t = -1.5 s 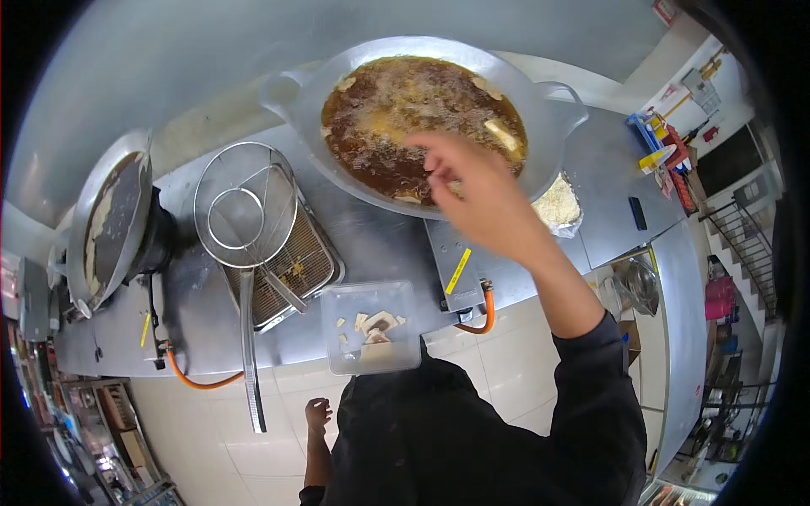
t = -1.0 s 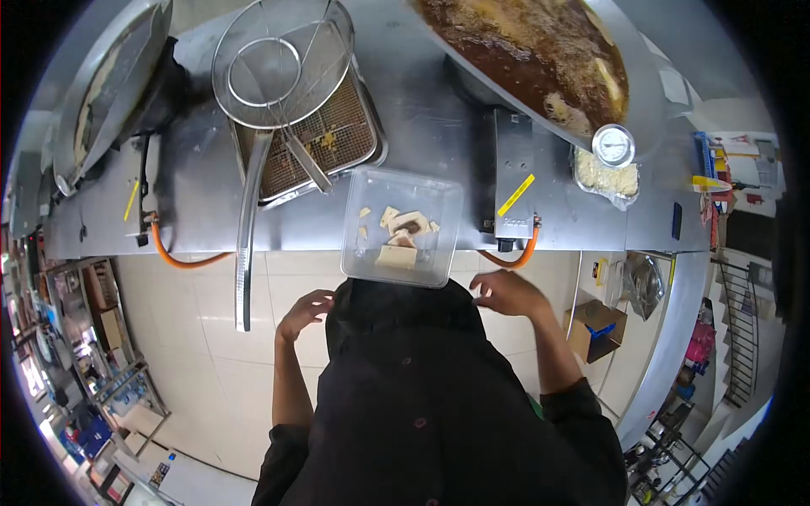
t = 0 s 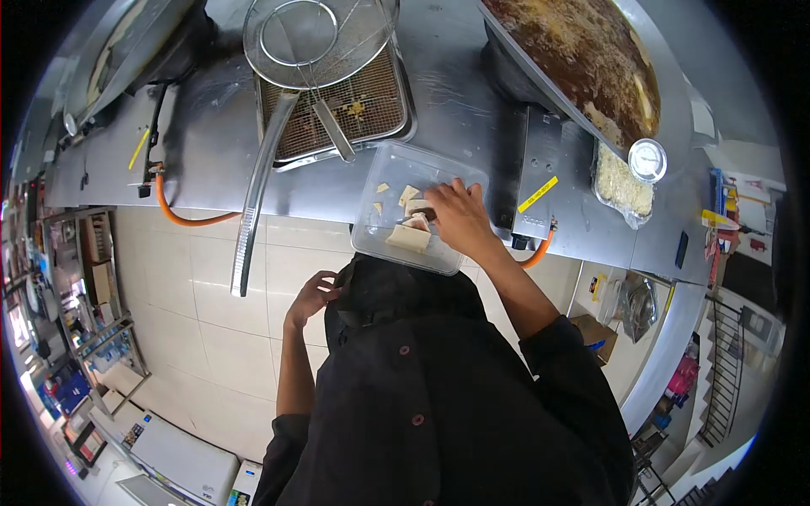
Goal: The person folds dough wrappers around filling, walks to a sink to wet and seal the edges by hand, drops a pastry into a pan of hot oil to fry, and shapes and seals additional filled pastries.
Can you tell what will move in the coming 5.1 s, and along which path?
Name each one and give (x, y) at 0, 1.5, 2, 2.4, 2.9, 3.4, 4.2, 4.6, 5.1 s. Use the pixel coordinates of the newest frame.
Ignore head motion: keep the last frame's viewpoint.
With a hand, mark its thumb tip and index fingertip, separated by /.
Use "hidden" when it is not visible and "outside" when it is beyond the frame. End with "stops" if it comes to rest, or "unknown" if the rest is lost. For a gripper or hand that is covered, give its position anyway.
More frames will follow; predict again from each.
broken pastry with exposed brown filling: (419, 206) (429, 236) (425, 235) (427, 241) (427, 251) (426, 249) (414, 259) (432, 286) (421, 272)
left hand: (341, 293)/(338, 278) (429, 256)/(424, 227) (422, 254)/(420, 227) (428, 259)/(419, 226) (426, 264)/(418, 238) (424, 265)/(421, 237) (427, 281)/(412, 246) (423, 282)/(419, 266) (441, 308)/(418, 223)
right hand: (438, 219)/(432, 194) (453, 253)/(443, 227) (446, 254)/(437, 225) (442, 265)/(433, 226) (443, 274)/(435, 239) (439, 269)/(433, 238) (442, 282)/(425, 251) (438, 300)/(432, 266) (450, 298)/(449, 278)

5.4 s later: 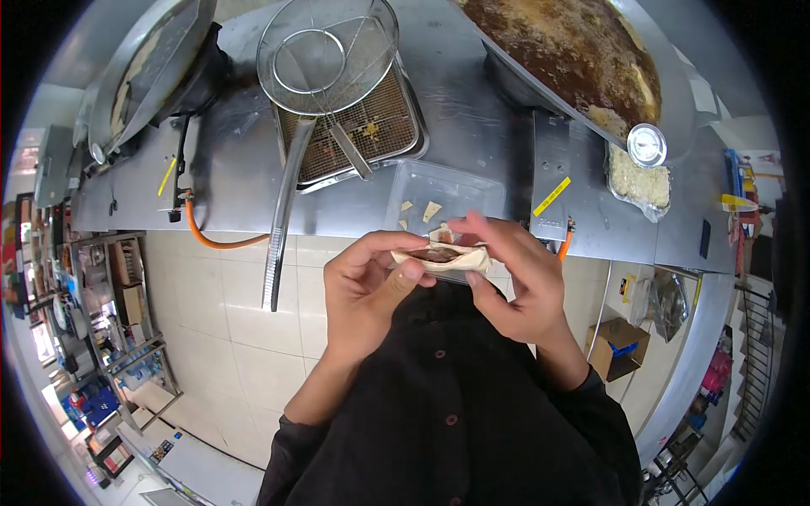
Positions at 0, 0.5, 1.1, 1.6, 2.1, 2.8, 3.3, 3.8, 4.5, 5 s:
clear plastic container: (444, 213) (444, 213) (444, 213) (444, 213) (444, 213) (431, 221) (453, 222) (462, 214) (464, 204) (464, 204)
broken pastry with exposed brown filling: (440, 258) (447, 265) (472, 469) (470, 202) (437, 199) (460, 182) stops
rectangular filled pastry with crimped edges: (439, 249) (439, 249) (439, 249) (439, 249) (439, 249) (439, 249) (439, 249) (439, 249) (451, 235) (491, 242)
left hand: (421, 267)/(423, 245) (440, 272)/(435, 248) (329, 374)/(321, 203) (370, 243)/(363, 227) (377, 259)/(368, 242) (368, 266)/(367, 250) (382, 252)/(388, 246) (392, 307)/(391, 295) (433, 330)/(426, 313) (431, 333)/(429, 311)
right hand: (464, 276)/(459, 237) (464, 277)/(462, 245) (511, 454)/(532, 454) (474, 207)/(475, 196) (444, 224)/(432, 213) (491, 231)/(502, 216) (504, 244)/(510, 248) (514, 240)/(520, 243) (460, 236)/(458, 222) (493, 243)/(499, 235)

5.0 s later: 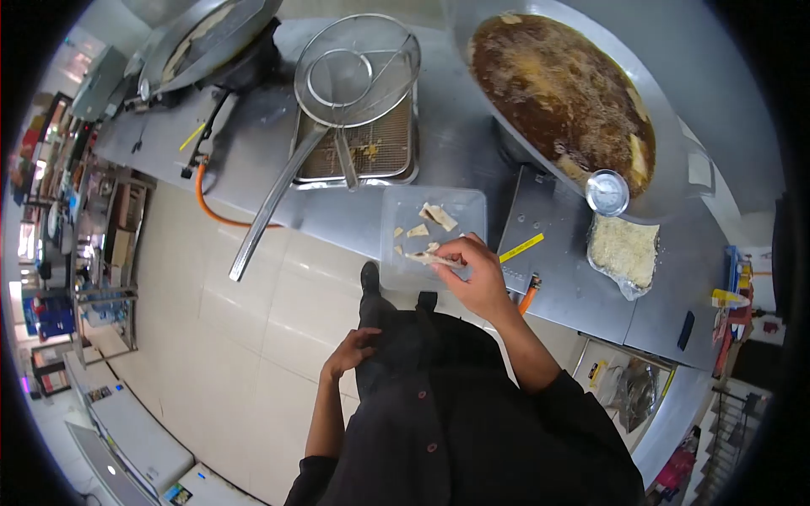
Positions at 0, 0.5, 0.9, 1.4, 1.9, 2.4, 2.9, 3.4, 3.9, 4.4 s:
rectangular filled pastry with crimped edges: (433, 259) (453, 231) (442, 226) (414, 230) (446, 232) (455, 236) (437, 248) (421, 242) (429, 238) (415, 240)
small pale dough scrap: (418, 230) (418, 230) (418, 230) (444, 246) (476, 266) (490, 257) (483, 245) (441, 254) (445, 244) (445, 248)
left hand: (374, 353)/(379, 332) (360, 329)/(371, 309) (327, 309)/(328, 299) (337, 263)/(341, 261) (440, 233)/(432, 205) (446, 224)/(438, 209) (442, 258)/(450, 205) (438, 259)/(445, 206) (443, 244)/(440, 220) (434, 250)/(434, 231)
right hand: (439, 265)/(445, 257) (468, 263)/(470, 249) (442, 252)/(444, 239) (420, 233)/(415, 219) (479, 268)/(492, 252) (506, 261)/(507, 251) (502, 249)/(507, 231) (465, 245)/(471, 229) (465, 242)/(485, 221) (452, 249)/(459, 232)

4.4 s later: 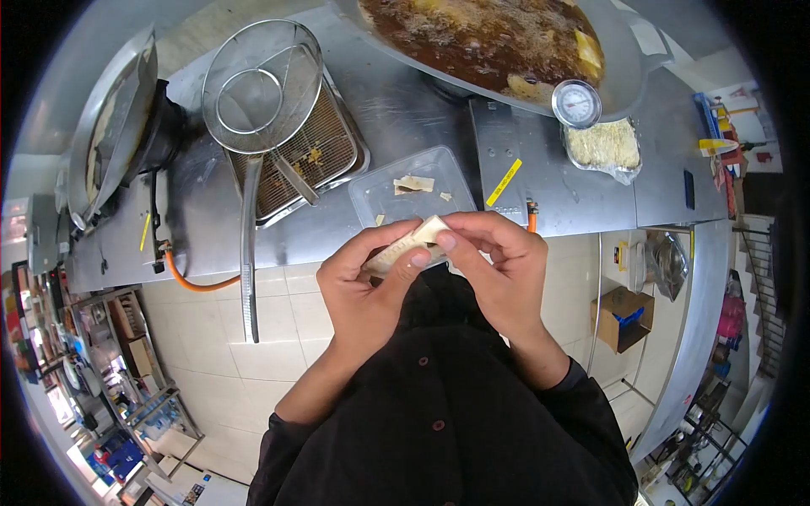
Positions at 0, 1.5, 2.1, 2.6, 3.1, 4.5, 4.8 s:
rectangular filled pastry with crimped edges: (400, 250) (391, 255) (404, 280) (394, 284) (393, 285) (383, 250) (389, 246)
small pale dough scrap: (432, 229) (407, 228) (414, 256) (406, 250) (428, 216) (416, 224) (417, 216)
left hand: (424, 251)/(414, 229) (374, 221)/(395, 218) (402, 237)/(421, 244) (394, 245)/(426, 255) (371, 244)/(405, 235) (391, 254)/(393, 212) (399, 245)/(399, 215)
right hand: (442, 242)/(441, 219) (430, 260)/(421, 215) (434, 267)/(420, 254) (423, 271)/(409, 247) (442, 230)/(429, 215) (429, 228)/(427, 228) (431, 225)/(427, 224)

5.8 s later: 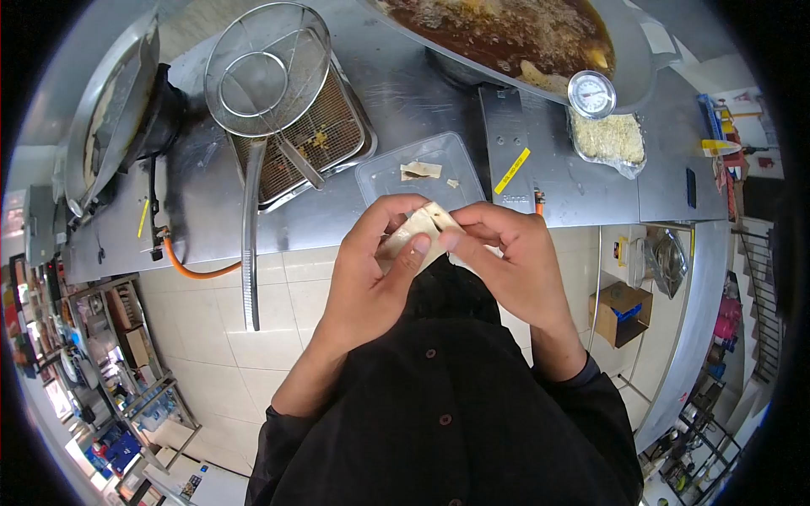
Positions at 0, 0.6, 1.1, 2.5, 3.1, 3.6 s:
rectangular filled pastry with crimped edges: (413, 239) (411, 272) (398, 250) (387, 238) (400, 231) (408, 224)
small pale dough scrap: (442, 218) (452, 302) (455, 255) (462, 224) (452, 224) (463, 209)
left hand: (425, 237)/(427, 211) (424, 293)/(409, 298) (421, 286)/(418, 289) (393, 238)/(383, 228) (408, 227)/(403, 217) (412, 219)/(414, 212)
right hand: (448, 236)/(445, 227) (458, 277)/(439, 257) (447, 279)/(429, 250) (475, 245)/(476, 215) (469, 237)/(477, 200) (477, 220)/(499, 200)

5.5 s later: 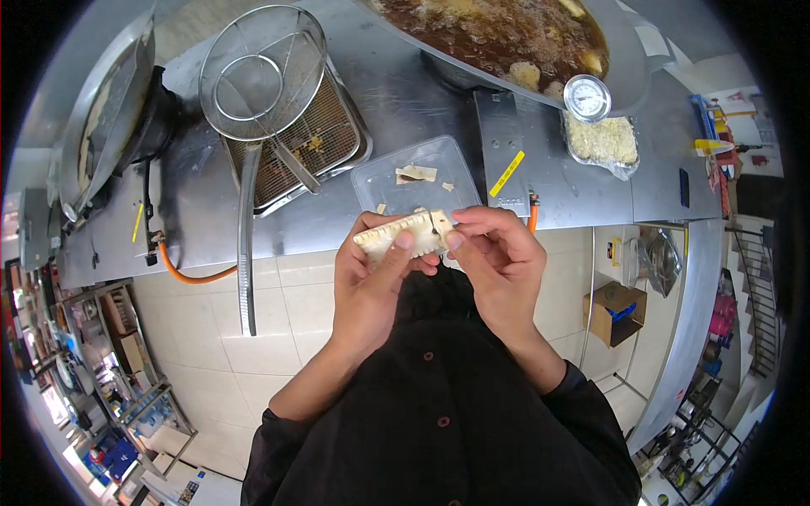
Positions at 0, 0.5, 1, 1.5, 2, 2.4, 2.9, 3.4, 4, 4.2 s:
rectangular filled pastry with crimped edges: (399, 235) (393, 233) (392, 232) (395, 230) (396, 241) (390, 264) (392, 244) (395, 249) (393, 231) (392, 222)
small pale dough scrap: (442, 225) (431, 219) (426, 213) (425, 209) (434, 224) (439, 252) (432, 232) (440, 242) (429, 226) (420, 216)
left hand: (405, 232)/(409, 227) (400, 226)/(404, 226) (398, 226)/(403, 224) (404, 226)/(405, 221) (401, 237)/(405, 232) (403, 273)/(403, 252) (397, 241)/(404, 234) (396, 259)/(398, 241) (387, 231)/(391, 222) (386, 222)/(391, 213)
right hand: (453, 243)/(454, 213) (443, 232)/(441, 204) (434, 226)/(429, 211) (432, 220)/(427, 207) (435, 228)/(433, 225) (440, 262)/(439, 252) (435, 241)/(430, 236) (445, 258)/(443, 232) (425, 250)/(423, 211) (441, 232)/(439, 192)

